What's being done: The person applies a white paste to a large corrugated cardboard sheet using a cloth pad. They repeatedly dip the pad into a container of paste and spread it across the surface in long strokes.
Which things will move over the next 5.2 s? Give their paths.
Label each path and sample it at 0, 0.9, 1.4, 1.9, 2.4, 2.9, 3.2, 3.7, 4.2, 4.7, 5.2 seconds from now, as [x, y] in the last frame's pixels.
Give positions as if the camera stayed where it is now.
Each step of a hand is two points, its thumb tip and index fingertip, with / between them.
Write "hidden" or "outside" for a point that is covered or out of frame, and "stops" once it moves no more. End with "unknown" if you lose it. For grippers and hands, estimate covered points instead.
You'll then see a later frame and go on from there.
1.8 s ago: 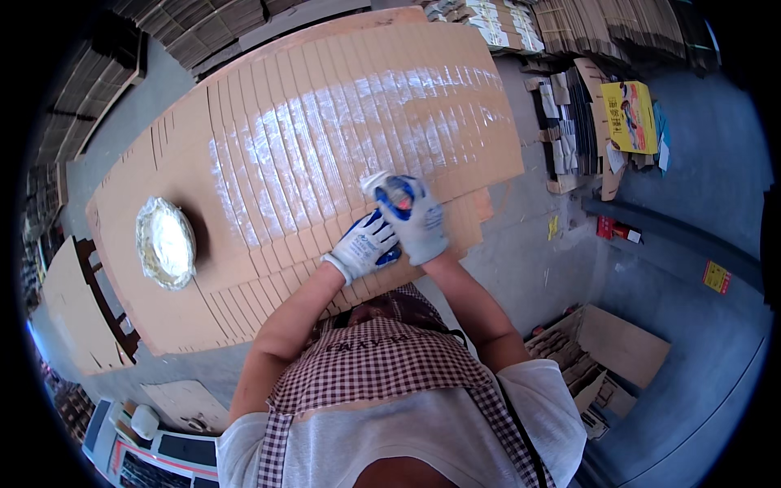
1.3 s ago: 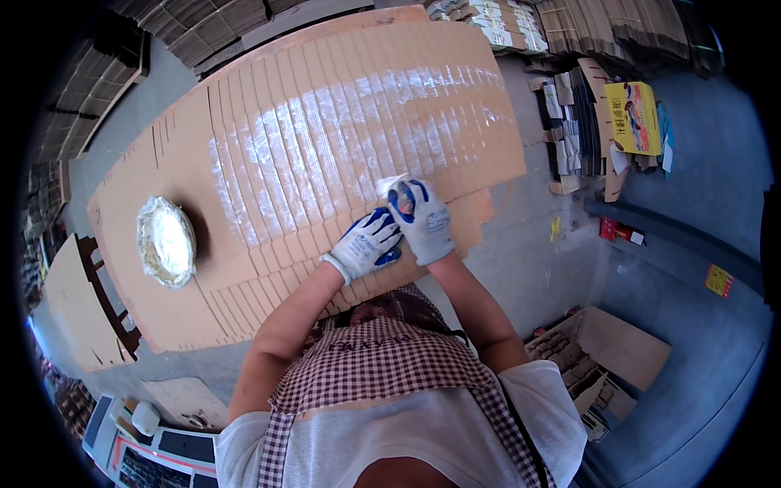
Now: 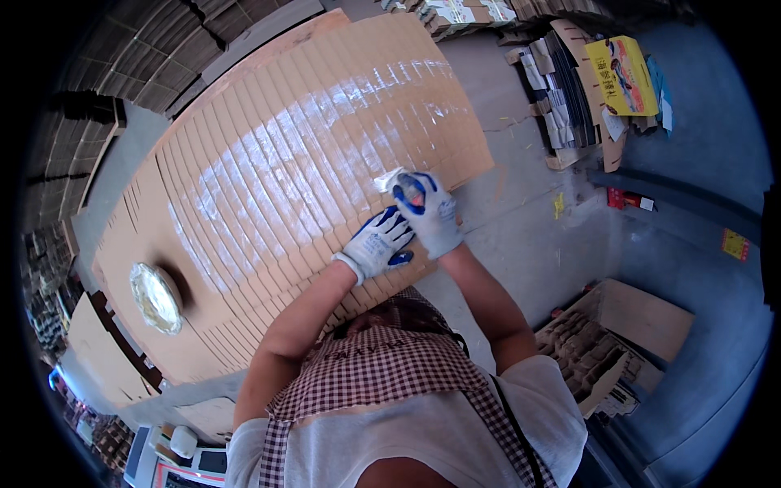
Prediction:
paste brush with red-tipped handle: [402, 185] [446, 128] [462, 108] [410, 112] [368, 120] [347, 121] [350, 92] [399, 63] [408, 54] [390, 83] [439, 67]
right hand: [401, 193]/[416, 172] [452, 120]/[461, 122] [456, 116]/[468, 106] [401, 134]/[400, 108] [372, 139]/[363, 111] [355, 134]/[349, 105] [349, 101]/[358, 81] [392, 73]/[403, 59] [400, 59]/[412, 47] [396, 84]/[408, 69] [438, 74]/[452, 60]

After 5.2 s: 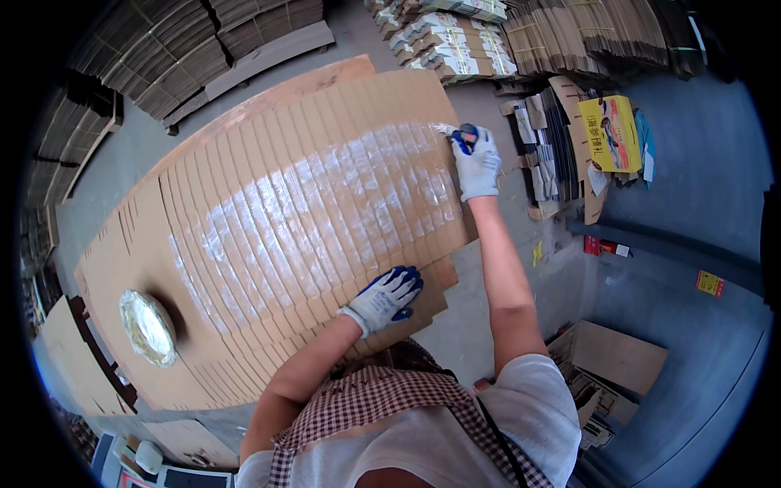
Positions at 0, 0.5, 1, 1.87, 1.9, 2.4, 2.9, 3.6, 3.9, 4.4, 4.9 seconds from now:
paste brush with red-tipped handle: [455, 133] [448, 111] [444, 113] [448, 132] [448, 135] [443, 116] [458, 116] [471, 180] [454, 199] [484, 198] [461, 185]
right hand: [453, 140]/[467, 128] [442, 113]/[464, 100] [438, 114]/[458, 101] [453, 127]/[452, 123] [451, 131]/[450, 125] [436, 117]/[451, 113] [446, 112]/[463, 111] [461, 186]/[473, 173] [454, 218]/[453, 196] [484, 209]/[485, 195] [464, 197]/[461, 180]

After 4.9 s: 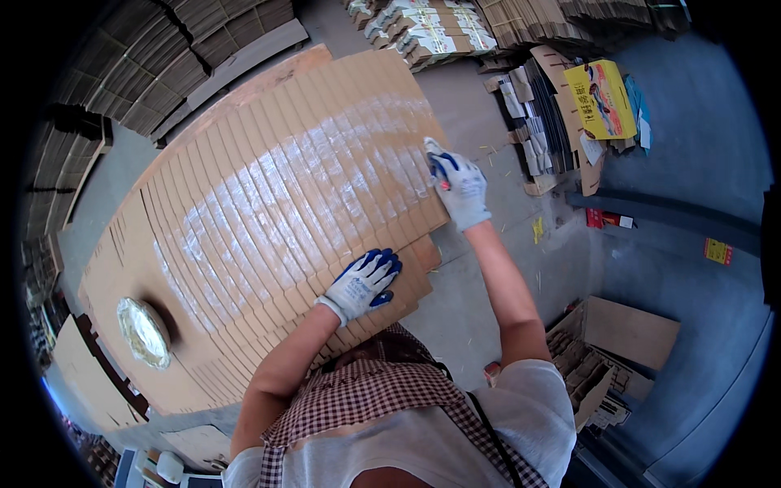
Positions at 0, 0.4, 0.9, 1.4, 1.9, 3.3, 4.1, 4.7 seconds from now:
paste brush with red-tipped handle: [437, 161] [431, 136] [412, 175] [366, 202] [373, 159] [323, 200] [350, 240] [380, 225]
right hand: [441, 173]/[436, 156] [433, 147]/[436, 132] [402, 189]/[409, 167] [371, 212]/[370, 186] [370, 171]/[382, 152] [324, 210]/[326, 184] [342, 254]/[345, 230] [378, 237]/[384, 215]

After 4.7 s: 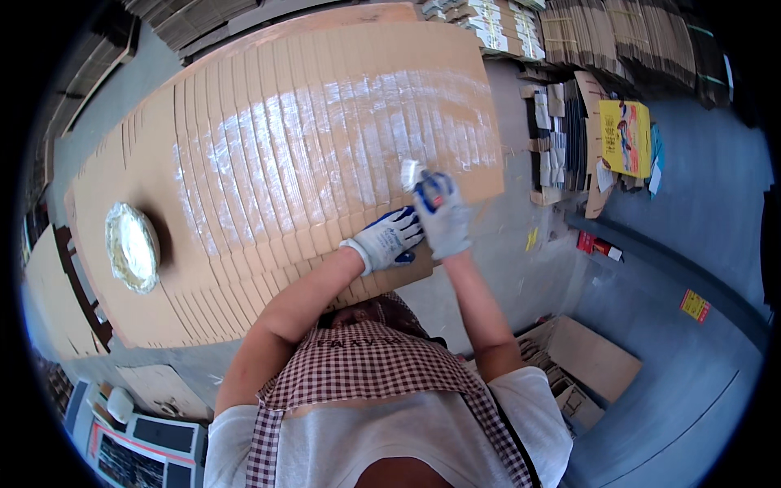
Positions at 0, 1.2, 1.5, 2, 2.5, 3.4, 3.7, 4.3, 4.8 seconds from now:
paste brush with red-tipped handle: [422, 183] [505, 180] [471, 192] [488, 179] [492, 144] [477, 91] [483, 92] [502, 107] [509, 87]
left hand: [410, 258]/[423, 232] [413, 256]/[426, 226] [437, 257]/[449, 225] [436, 249]/[450, 216] stops
right hand: [417, 195]/[429, 175] [497, 193]/[510, 177] [462, 208]/[472, 190] [484, 190]/[490, 177] [485, 157]/[494, 145] [473, 92]/[482, 86] [472, 96]/[484, 87] [498, 108]/[512, 98] [503, 83]/[518, 82]

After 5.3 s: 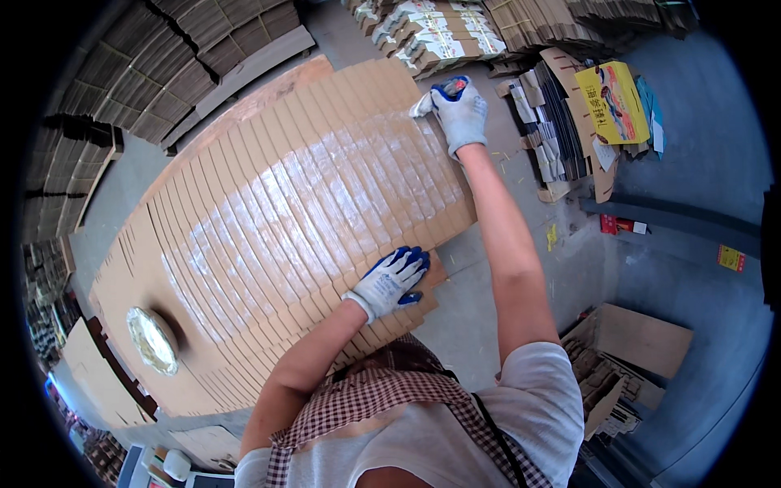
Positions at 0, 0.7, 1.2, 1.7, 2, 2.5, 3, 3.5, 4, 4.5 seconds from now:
paste brush with red-tipped handle: [437, 96] [473, 174] [466, 198] [439, 183] [429, 198] [385, 226] [319, 224] [296, 206] [307, 210] [272, 218]
left hand: [420, 297]/[426, 264] [420, 296]/[426, 262] [422, 296]/[426, 262] [424, 295]/[427, 259] [423, 294]/[431, 258] [407, 321]/[408, 296] [374, 326]/[375, 298] stops
right hand: [433, 92]/[455, 79] [469, 171]/[486, 157] [459, 198]/[476, 191] [442, 183]/[457, 171] [427, 200]/[442, 185] [390, 234]/[392, 216] [322, 232]/[331, 208] [290, 216]/[301, 188] [300, 219]/[306, 193] [270, 227]/[275, 200]

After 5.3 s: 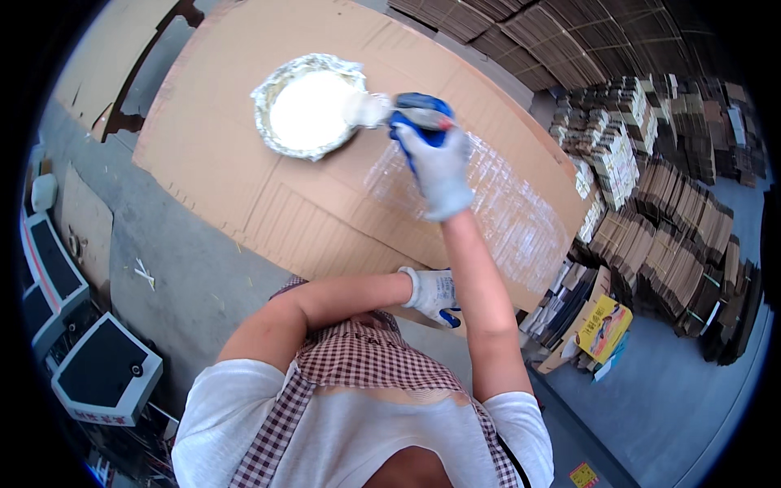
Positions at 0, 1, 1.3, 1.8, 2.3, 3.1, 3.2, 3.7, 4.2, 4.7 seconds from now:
paste brush with red-tipped handle: [397, 113] [404, 147] [508, 197] [508, 205] [524, 216] [539, 249] [534, 244] [535, 249] [564, 260] [558, 235]
left hand: [453, 325]/[463, 308] [426, 305]/[438, 291] [430, 305]/[446, 290] [425, 304]/[448, 287] [425, 303]/[445, 286] [425, 302]/[444, 285] [424, 301]/[444, 284] [424, 305]/[445, 286] [458, 318]/[478, 298] [458, 316]/[475, 298]
right hand: [394, 125]/[418, 107] [444, 137]/[434, 137] [516, 199]/[524, 202] [492, 215]/[507, 202] [505, 221]/[519, 212] [532, 248]/[539, 244] [526, 246]/[534, 239] [535, 252]/[542, 244] [560, 258]/[567, 253] [558, 238]/[567, 241]

